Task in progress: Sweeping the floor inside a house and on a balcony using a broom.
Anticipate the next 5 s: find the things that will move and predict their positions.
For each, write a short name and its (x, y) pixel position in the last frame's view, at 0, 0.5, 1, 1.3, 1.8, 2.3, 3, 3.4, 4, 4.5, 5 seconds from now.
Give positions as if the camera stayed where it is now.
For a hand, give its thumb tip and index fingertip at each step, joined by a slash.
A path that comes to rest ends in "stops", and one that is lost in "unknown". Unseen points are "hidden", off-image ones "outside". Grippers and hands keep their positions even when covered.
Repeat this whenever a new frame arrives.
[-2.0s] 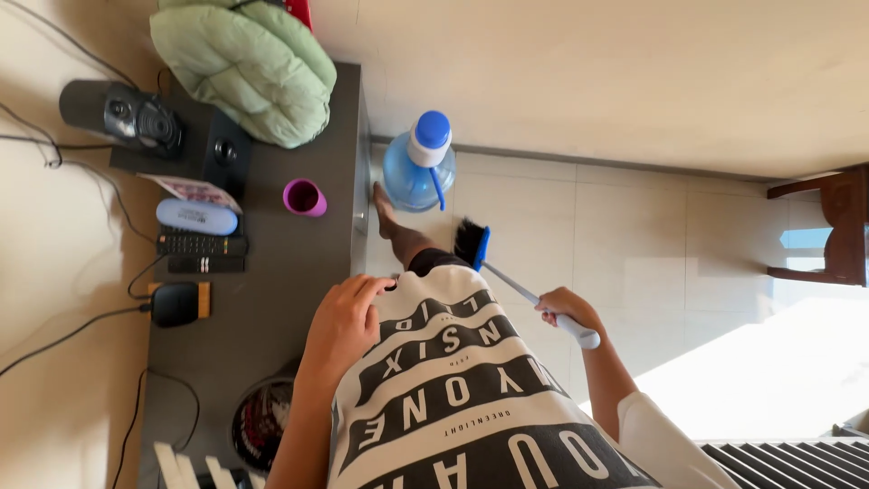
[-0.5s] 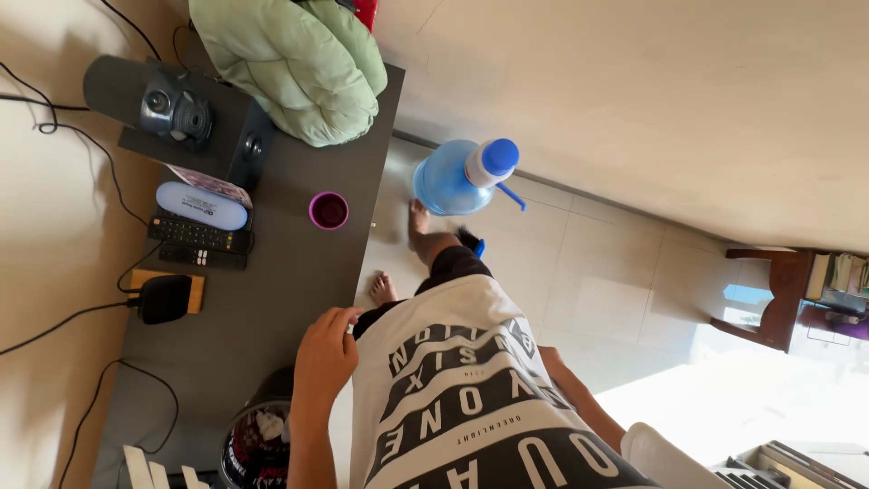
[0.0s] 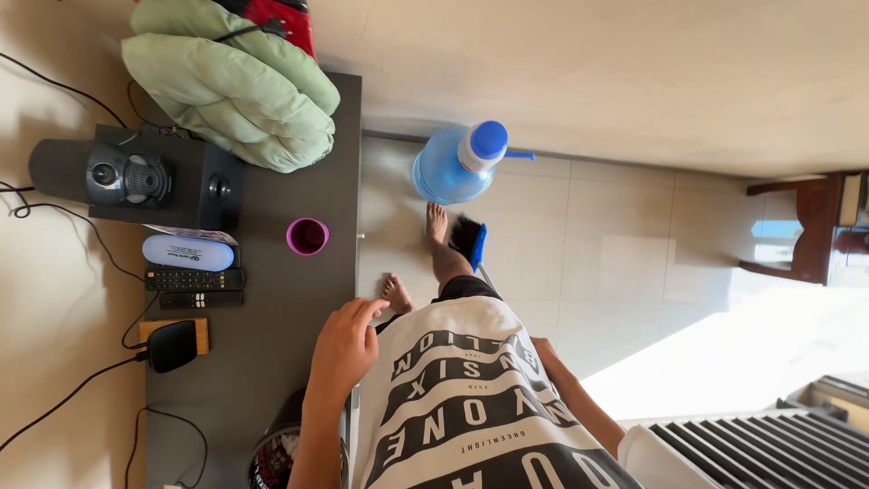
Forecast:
blue broom with black bristles: (481, 266) (481, 290) (429, 219) (419, 244) (443, 282) (438, 228) (442, 240) (441, 284) (444, 285) (572, 337) (491, 317)
left hand: (364, 326)/(382, 303) (388, 329)/(406, 307) (399, 370)/(415, 350) (400, 372)/(418, 351) (415, 371)/(432, 353) (408, 409)/(424, 388) (434, 428)/(450, 409) (439, 449)/(455, 428) (459, 474)/(475, 449) (494, 443)/(508, 428) (525, 420)/(539, 410)
right hand: (522, 342)/(514, 345) (524, 345)/(522, 324) (443, 267)/(442, 257) (439, 296)/(437, 287) (496, 354)/(488, 330) (464, 302)/(459, 278) (471, 322)/(465, 296) (474, 357)/(467, 330) (472, 329)/(469, 316) (578, 399)/(581, 384) (518, 388)/(516, 368)

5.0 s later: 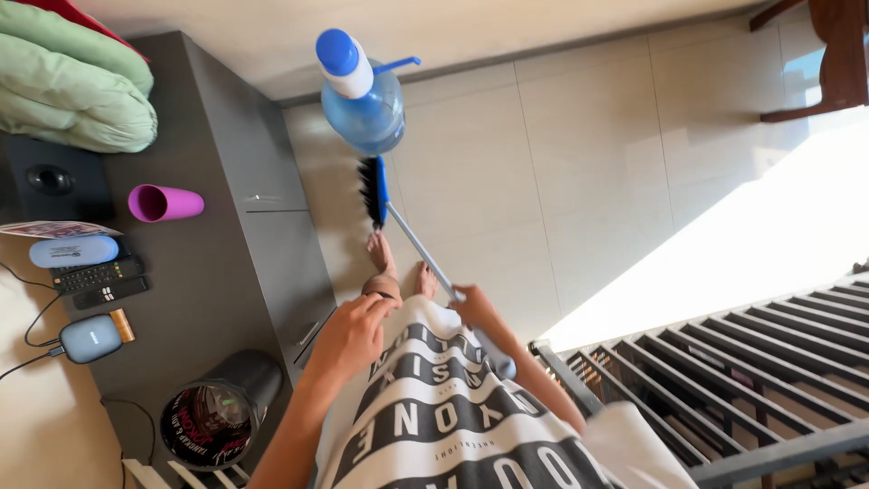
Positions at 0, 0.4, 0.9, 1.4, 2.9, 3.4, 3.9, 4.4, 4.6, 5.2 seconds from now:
blue broom with black bristles: (413, 240) (530, 213) (459, 127) (551, 149) (418, 97) (523, 143) (438, 124) (615, 198) (609, 157) (608, 174)
left hand: (375, 320)/(390, 306) (322, 266)/(340, 250) (403, 98)/(425, 75) (468, 83)/(486, 68) (318, 82)/(332, 65) (316, 74)/(336, 57) (428, 56)/(461, 45) (535, 93)/(573, 79) (536, 98)/(569, 86) outside
right hand: (456, 305)/(456, 287) (535, 263)/(538, 255) (484, 204)/(488, 192) (559, 197)/(562, 191) (461, 140)/(454, 130) (520, 191)/(526, 180) (438, 194)/(442, 176) (589, 238)/(589, 235) (583, 216)/(586, 202) (592, 220)/(596, 216)

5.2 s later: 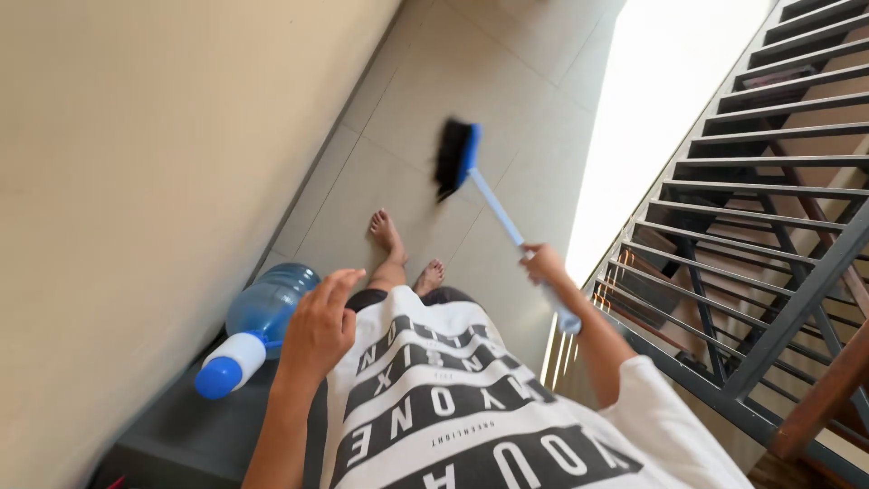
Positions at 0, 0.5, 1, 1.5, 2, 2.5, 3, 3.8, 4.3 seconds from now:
blue broom with black bristles: (497, 208) (424, 156) (536, 143) (468, 100) (607, 83) outside (639, 30) (552, 140) (618, 83)
left hand: (344, 310)/(360, 271) (320, 223)/(343, 185) (395, 149)/(421, 111) (488, 89)/(520, 53) (517, 35)/(548, 7) outside outside outside (590, 26)/(614, 45)
right hand: (516, 263)/(517, 248) (452, 216)/(452, 199) (538, 195)/(543, 184) (491, 154)/(490, 141) (595, 129)/(597, 126) (542, 22)/(544, 20) (609, 72)/(618, 79) (527, 149)/(520, 152) (587, 102)/(581, 104)

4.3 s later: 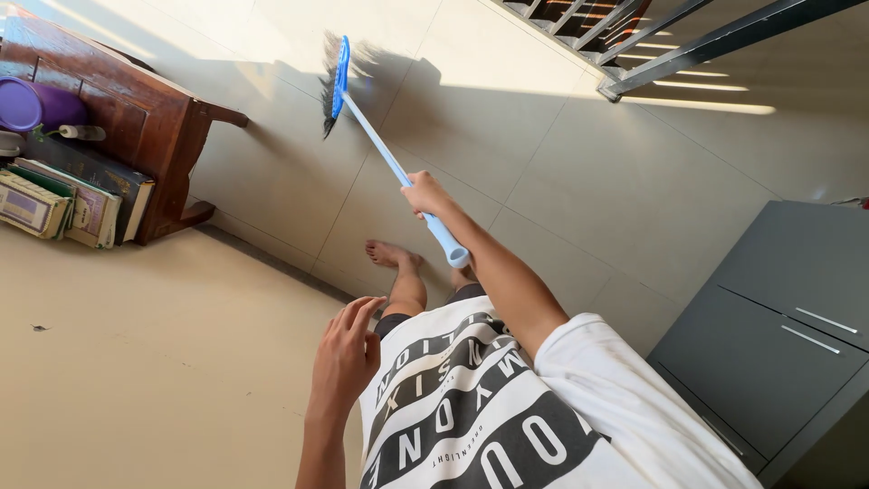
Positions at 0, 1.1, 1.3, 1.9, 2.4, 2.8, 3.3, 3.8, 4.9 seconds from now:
blue broom with black bristles: (383, 149) (371, 138) (330, 71) (493, 83) outside outside (292, 0) outside outside
left hand: (366, 331)/(380, 296) (326, 226)/(341, 189) (277, 178)/(287, 135) (238, 119)/(237, 68) (194, 66)/(180, 11) outside (185, 41)/outside (166, 70)/(138, 27) (31, 121)/outside
right hand: (407, 188)/(407, 188) (396, 182)/(400, 189) (379, 135)/(385, 143) (514, 123)/(527, 129) (304, 10)/(311, 18) outside (334, 24)/(340, 27) outside outside

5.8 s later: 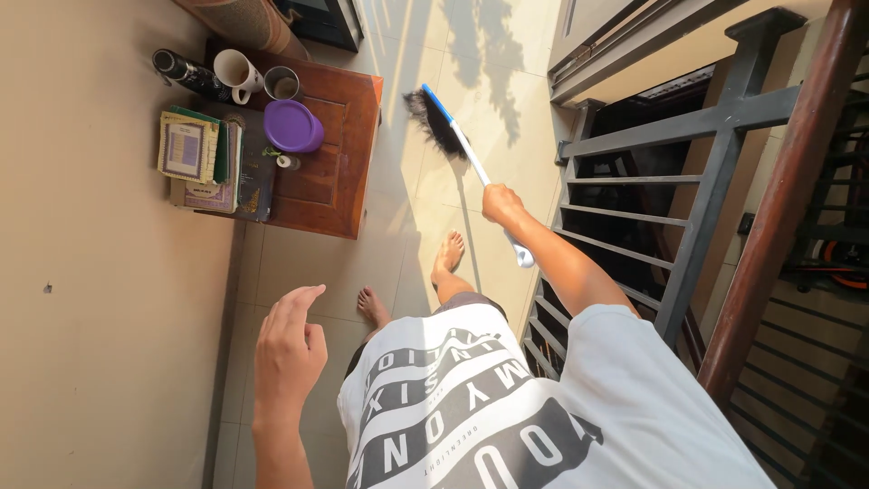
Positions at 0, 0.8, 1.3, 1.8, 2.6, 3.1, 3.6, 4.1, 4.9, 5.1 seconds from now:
blue broom with black bristles: (474, 160) (565, 230) (511, 90) outside outside outside outside outside outside outside
left hand: (307, 322)/(319, 287) (456, 199)/(482, 165) (423, 69)/(449, 34) outside outside outside outside outside outside outside
right hand: (493, 205)/(492, 201) (571, 282)/(574, 275) (512, 122)/(510, 121) (524, 23)/(529, 18) outside outside outside outside outside outside

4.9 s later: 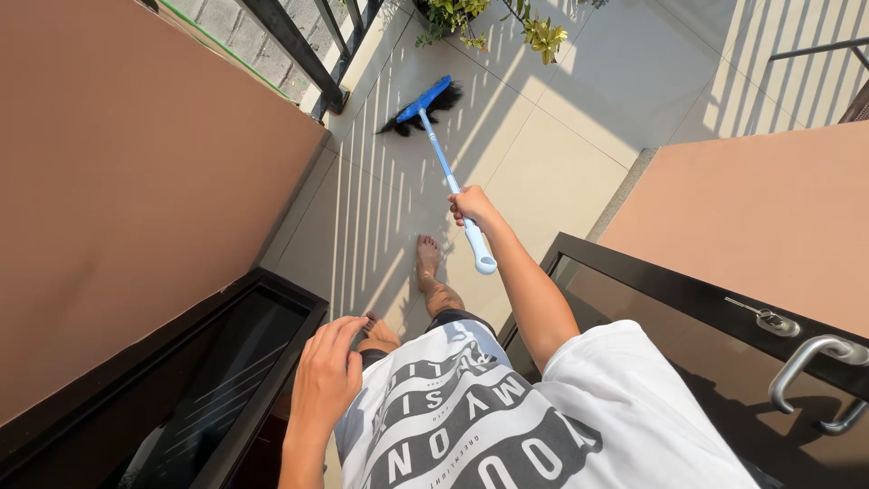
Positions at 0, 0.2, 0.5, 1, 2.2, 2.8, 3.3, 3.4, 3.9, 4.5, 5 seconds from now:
blue broom with black bristles: (445, 166) (473, 155) (560, 219) (407, 129) (422, 104) (383, 254) (449, 138) (454, 150) (567, 249) (438, 160) (542, 190)
left hand: (350, 352)/(361, 322) (358, 327)/(368, 297) (362, 272)/(375, 241) (295, 177)/(310, 142) (287, 168)/(300, 132) (386, 318)/(383, 285) (376, 306)/(366, 276) (374, 275)/(353, 244) (351, 220)/(330, 179) (303, 193)/(285, 149) (353, 155)/(347, 115)
right hand: (450, 203)/(452, 208) (492, 207)/(492, 212) (566, 258)/(565, 264) (418, 168)/(422, 174) (436, 148)/(440, 154) (430, 254)/(424, 250) (493, 170)/(493, 162) (507, 196)/(507, 182) (561, 285)/(568, 293) (463, 217)/(464, 204) (536, 236)/(543, 238)

